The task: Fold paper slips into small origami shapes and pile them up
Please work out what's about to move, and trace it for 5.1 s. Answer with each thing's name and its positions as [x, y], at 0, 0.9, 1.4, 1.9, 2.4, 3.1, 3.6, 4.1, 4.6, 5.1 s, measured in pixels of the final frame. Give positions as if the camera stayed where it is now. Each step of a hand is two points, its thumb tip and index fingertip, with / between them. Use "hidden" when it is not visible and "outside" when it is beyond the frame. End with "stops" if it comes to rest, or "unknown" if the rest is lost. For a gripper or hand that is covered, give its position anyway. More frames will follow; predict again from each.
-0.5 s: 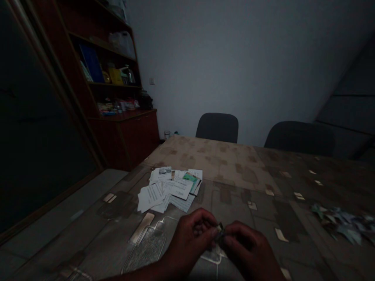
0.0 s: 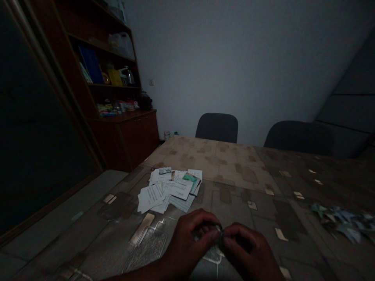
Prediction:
small folded paper slip: [220, 236] [219, 241] [218, 240] [218, 241] [218, 244] [217, 243] [217, 241] [218, 238] [219, 238] [220, 235]
left hand: [218, 234]/[220, 233] [217, 233]/[222, 237] [214, 232]/[218, 234] [211, 237]/[214, 238] [222, 234]/[214, 236] [219, 235]/[213, 238] [218, 232]/[217, 233] [215, 230]/[218, 232] [217, 233]/[223, 234] [219, 236]/[215, 229]
right hand: [223, 239]/[224, 246] [222, 242]/[224, 250] [222, 242]/[223, 250] [222, 245]/[223, 252] [221, 243]/[224, 253] [221, 245]/[222, 254] [222, 242]/[222, 250] [222, 239]/[224, 249] [222, 242]/[224, 250] [224, 237]/[227, 249]

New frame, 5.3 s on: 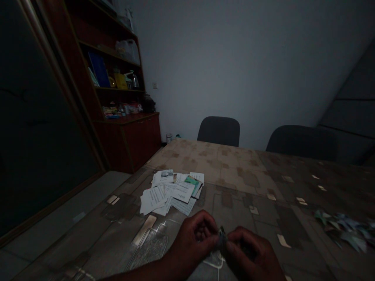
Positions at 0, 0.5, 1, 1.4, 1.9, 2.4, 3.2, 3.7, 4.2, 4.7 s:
small folded paper slip: [221, 240] [222, 240] [224, 241] [224, 240] [220, 238] [221, 243] [223, 242] [225, 244] [225, 247] [222, 242]
left hand: [221, 241]/[215, 237] [219, 243]/[219, 242] [222, 248]/[220, 242] [223, 249]/[220, 239] [213, 234]/[219, 239] [214, 238]/[223, 244] [217, 240]/[223, 242] [215, 241]/[228, 250] [216, 243]/[225, 248] [213, 242]/[220, 242]
right hand: [225, 242]/[229, 254] [229, 239]/[228, 248] [228, 240]/[229, 240] [231, 241]/[230, 245] [226, 238]/[222, 255] [226, 241]/[224, 258] [226, 242]/[224, 252] [228, 241]/[227, 257] [228, 243]/[230, 256] [224, 241]/[223, 251]

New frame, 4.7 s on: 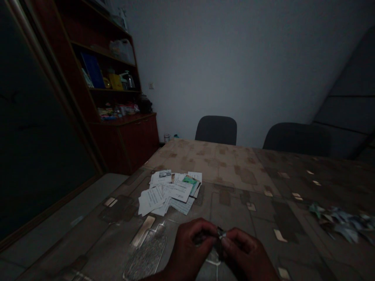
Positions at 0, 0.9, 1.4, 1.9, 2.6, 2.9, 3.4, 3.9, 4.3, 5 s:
small folded paper slip: [220, 240] [221, 234] [222, 231] [221, 233] [223, 242] [224, 244] [222, 249] stops
left hand: [211, 240]/[218, 240] [215, 242]/[217, 237] [219, 242]/[216, 233] [218, 244]/[217, 235] [216, 243]/[218, 239] [215, 247]/[220, 245] [214, 245]/[220, 251] [214, 245]/[214, 250] [212, 243]/[214, 250] [210, 240]/[214, 246]
right hand: [221, 238]/[221, 248] [224, 242]/[224, 247] [225, 237]/[226, 247] [223, 237]/[226, 249] [236, 241]/[227, 235] [233, 242]/[225, 236] [228, 249]/[221, 246] [229, 245]/[225, 247] [228, 248]/[222, 248] [226, 252]/[222, 246]

